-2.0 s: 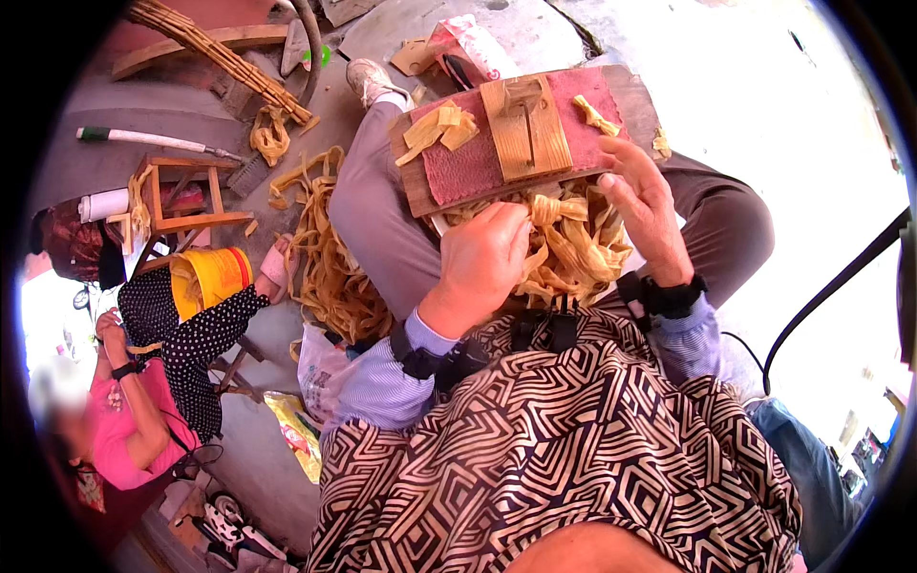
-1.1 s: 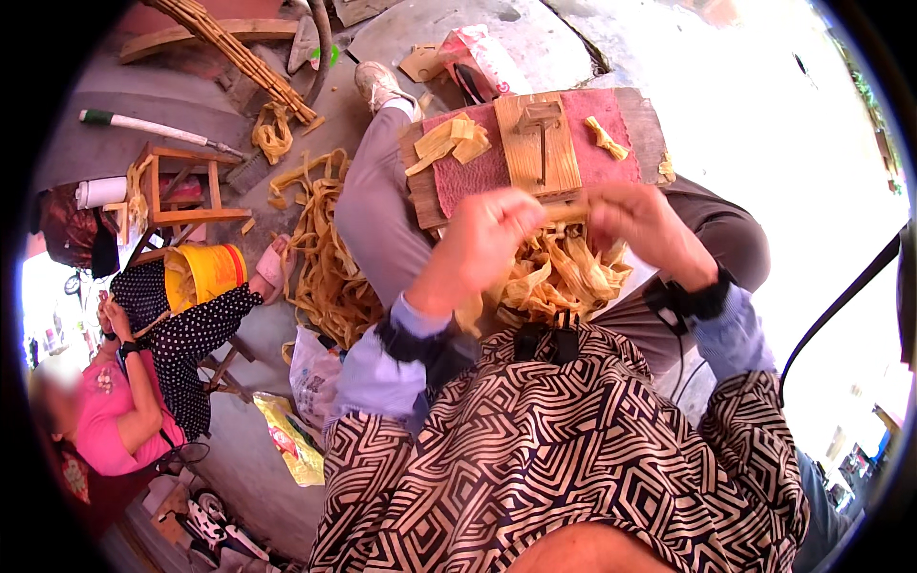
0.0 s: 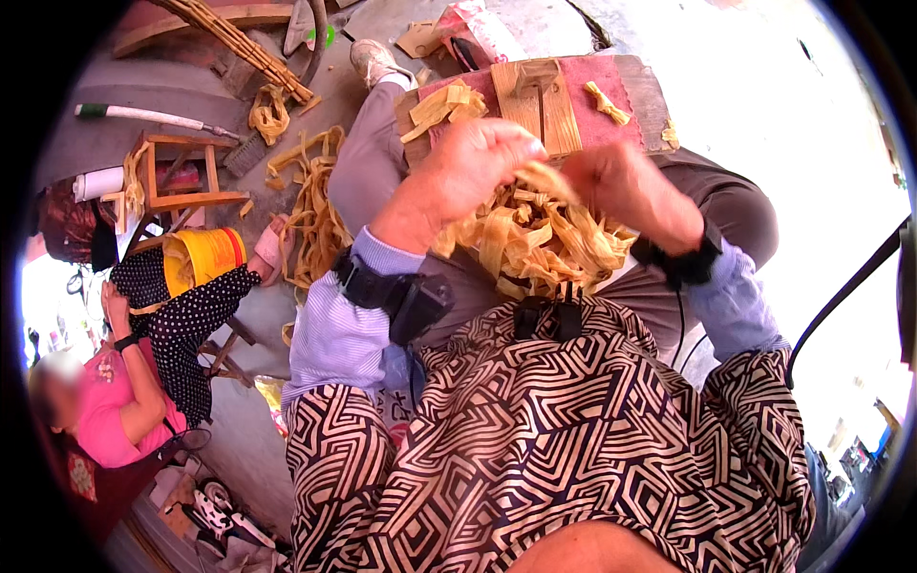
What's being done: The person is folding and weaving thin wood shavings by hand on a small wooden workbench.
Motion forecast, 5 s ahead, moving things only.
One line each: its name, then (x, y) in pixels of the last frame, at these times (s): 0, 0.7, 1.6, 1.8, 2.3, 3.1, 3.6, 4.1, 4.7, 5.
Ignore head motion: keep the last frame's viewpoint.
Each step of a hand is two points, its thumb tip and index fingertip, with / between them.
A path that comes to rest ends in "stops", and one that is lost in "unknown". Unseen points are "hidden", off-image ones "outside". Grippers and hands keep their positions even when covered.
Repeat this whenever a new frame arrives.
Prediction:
pale yellow shaving strip: (545, 178) (577, 181) (573, 190) (562, 196) (555, 143) (559, 179) (539, 211) (587, 166) (578, 205) (580, 189)
left hand: (538, 149)/(545, 152) (562, 186)/(564, 169) (563, 214)/(562, 219) (550, 207)/(546, 201) (533, 141)/(532, 139) (565, 180)/(558, 205) (585, 245)/(592, 242) (578, 189)/(590, 198) (558, 211)/(578, 175) (582, 200)/(578, 176)
right hand: (560, 183)/(562, 181) (569, 180)/(566, 185) (606, 155)/(601, 140) (587, 172)/(578, 149) (584, 139)/(579, 140) (590, 207)/(596, 203) (552, 226)/(552, 207) (571, 164)/(563, 151) (575, 198)/(551, 203) (575, 201)/(565, 197)

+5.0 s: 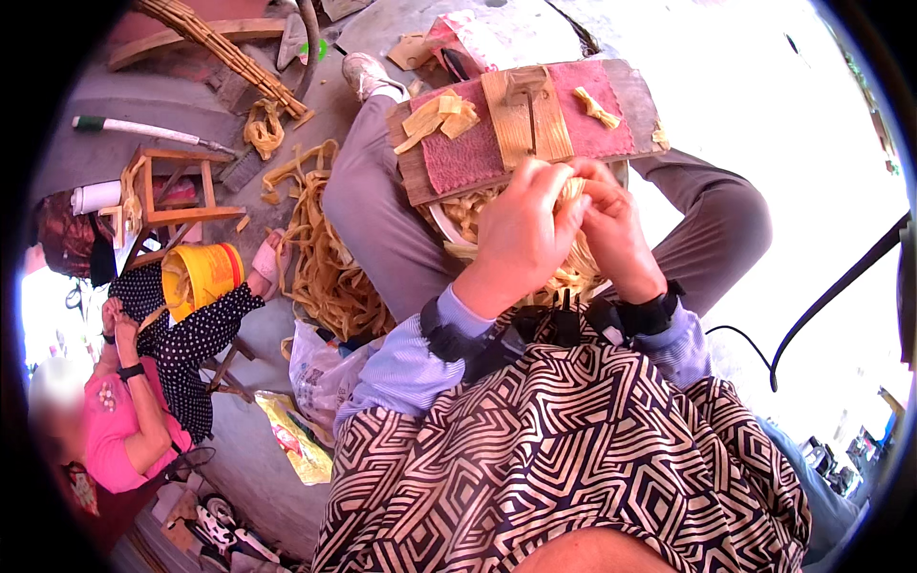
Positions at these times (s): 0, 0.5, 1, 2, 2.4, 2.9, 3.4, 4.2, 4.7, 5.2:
pale yellow shaving strip: (572, 189) (570, 198) (564, 188) (574, 169) (671, 179) (571, 181) (571, 175) (571, 205) (512, 141) (569, 197)
left hand: (574, 199)/(570, 176) (551, 225)/(560, 248) (540, 195)/(538, 188) (560, 175)/(574, 171) (609, 178)/(626, 155) (549, 189)/(561, 166) (562, 176)/(560, 179) (547, 217)/(541, 214) (508, 130)/(500, 131) (554, 205)/(568, 214)
right hand: (567, 202)/(557, 198) (599, 162)/(595, 151) (579, 176)/(577, 183) (570, 118)/(588, 134) (624, 176)/(586, 156) (562, 183)/(563, 184) (577, 190)/(577, 174) (597, 197)/(591, 201) (560, 134)/(560, 124) (579, 145)/(593, 151)

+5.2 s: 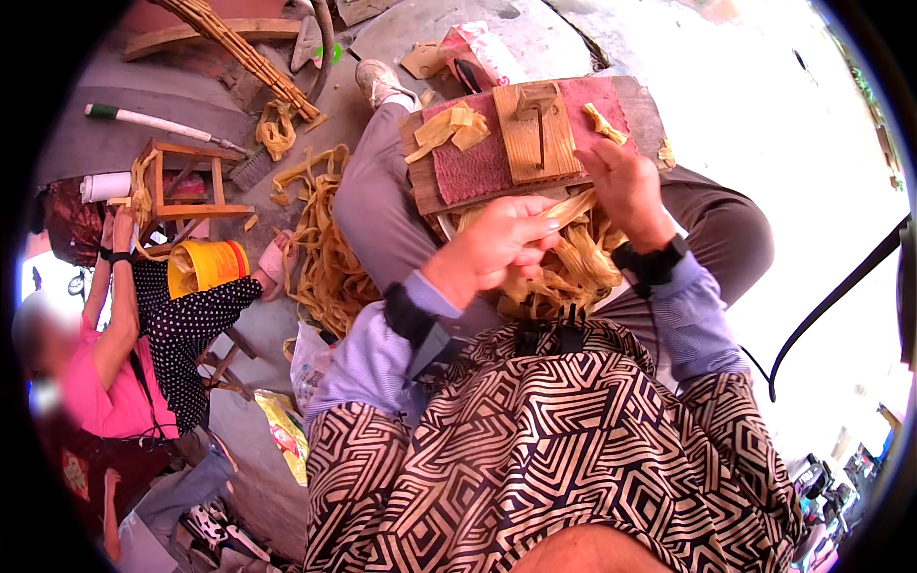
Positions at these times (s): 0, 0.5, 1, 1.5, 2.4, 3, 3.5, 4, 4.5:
pale yellow shaving strip: (570, 208) (573, 188) (580, 208) (571, 187) (556, 208) (571, 179) (568, 189) (565, 193) (572, 228)
left hand: (555, 216)/(568, 224) (574, 220)/(590, 209) (564, 214)/(572, 188) (564, 191)/(559, 207) (549, 206)/(563, 205) (570, 217)/(564, 213) (556, 204)/(550, 199) (565, 217)/(566, 208) (561, 233)/(566, 221)
right hand: (581, 158)/(595, 164) (567, 192)/(561, 177) (575, 200)/(555, 210) (590, 189)/(590, 181) (570, 233)/(548, 217) (573, 181)/(558, 178) (571, 202)/(567, 196) (573, 190)/(573, 195) (575, 204)/(562, 206)

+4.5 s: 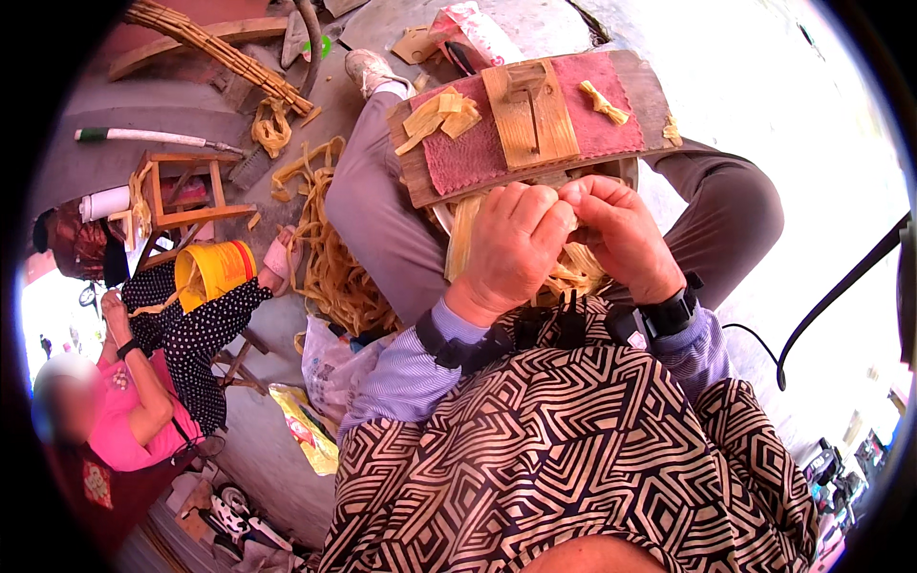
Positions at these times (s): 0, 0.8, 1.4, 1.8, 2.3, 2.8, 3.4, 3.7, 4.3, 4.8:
pale yellow shaving strip: (572, 218) (568, 197) (556, 210) (560, 221) (532, 212) hidden hidden hidden hidden hidden
short yellow shaving strip: hidden hidden hidden hidden hidden (563, 244) (595, 260) (577, 242) (556, 281) (571, 210)
left hand: (561, 224)/(565, 211) (544, 196)/(546, 181) (549, 227)/(538, 215) (540, 226)/(538, 244) (509, 218)/(507, 239) (516, 249)/(511, 240) (567, 273)/(547, 296) (570, 255)/(568, 265) (522, 294)/(513, 326) (552, 228)/(541, 221)
right hand: (574, 191)/(561, 194) (576, 203)/(553, 186) (575, 214)/(554, 204) (596, 219)/(595, 216) (548, 233)/(537, 198) (584, 256)/(582, 240) (610, 284)/(594, 253) (602, 250)/(599, 238) (597, 273)/(589, 257) (602, 214)/(605, 207)

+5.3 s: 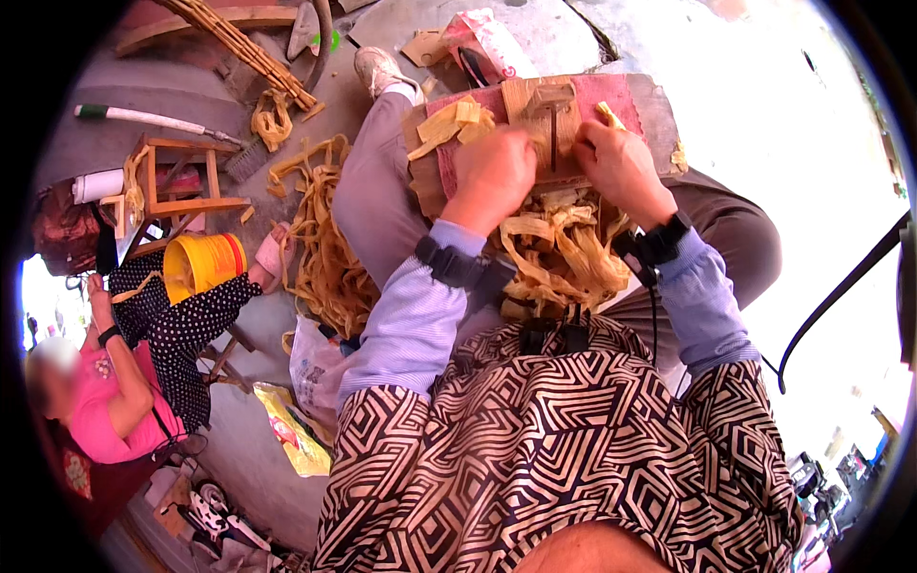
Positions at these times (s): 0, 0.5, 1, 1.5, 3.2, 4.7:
long flat yellow shaving strip: hidden hidden (478, 225) (346, 296) (607, 203) (592, 226)
left hand: (531, 140)/(523, 138) (521, 234)/(500, 227) (468, 245)/(488, 223) (156, 344)/(211, 360) (606, 216)/(587, 208) (575, 224)/(574, 234)
right hand: (584, 143)/(588, 136) (586, 218)/(584, 198) (566, 249)/(571, 245) (682, 216)/(670, 190) (598, 211)/(593, 201) (621, 227)/(611, 228)

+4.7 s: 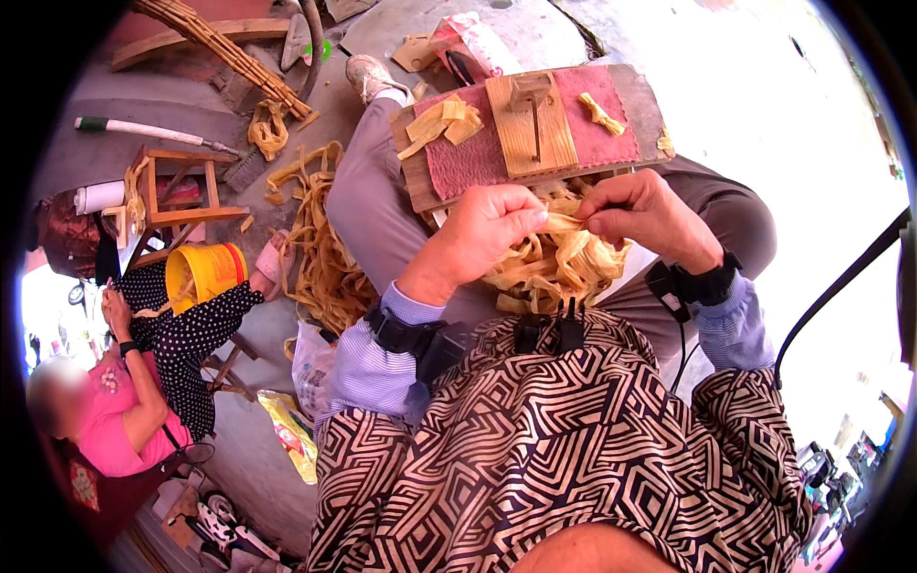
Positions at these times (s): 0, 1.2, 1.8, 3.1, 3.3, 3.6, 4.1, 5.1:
long flat yellow shaving strip: (563, 219) (557, 216) (625, 191) (576, 209) (535, 211) (548, 229) (558, 170) (557, 237)
left hand: (544, 218)/(545, 229) (558, 232)/(568, 244) (618, 240)/(632, 205) (571, 232)/(573, 244) (525, 246)/(526, 250) (534, 235)/(536, 229) (531, 182)/(535, 180) (570, 248)/(585, 235)
right hand: (593, 218)/(583, 219) (547, 180)/(566, 187) (599, 199)/(586, 172) (593, 206)/(591, 205) (620, 184)/(615, 173) (574, 233)/(562, 185) (589, 173)/(582, 171) (543, 200)/(553, 197)

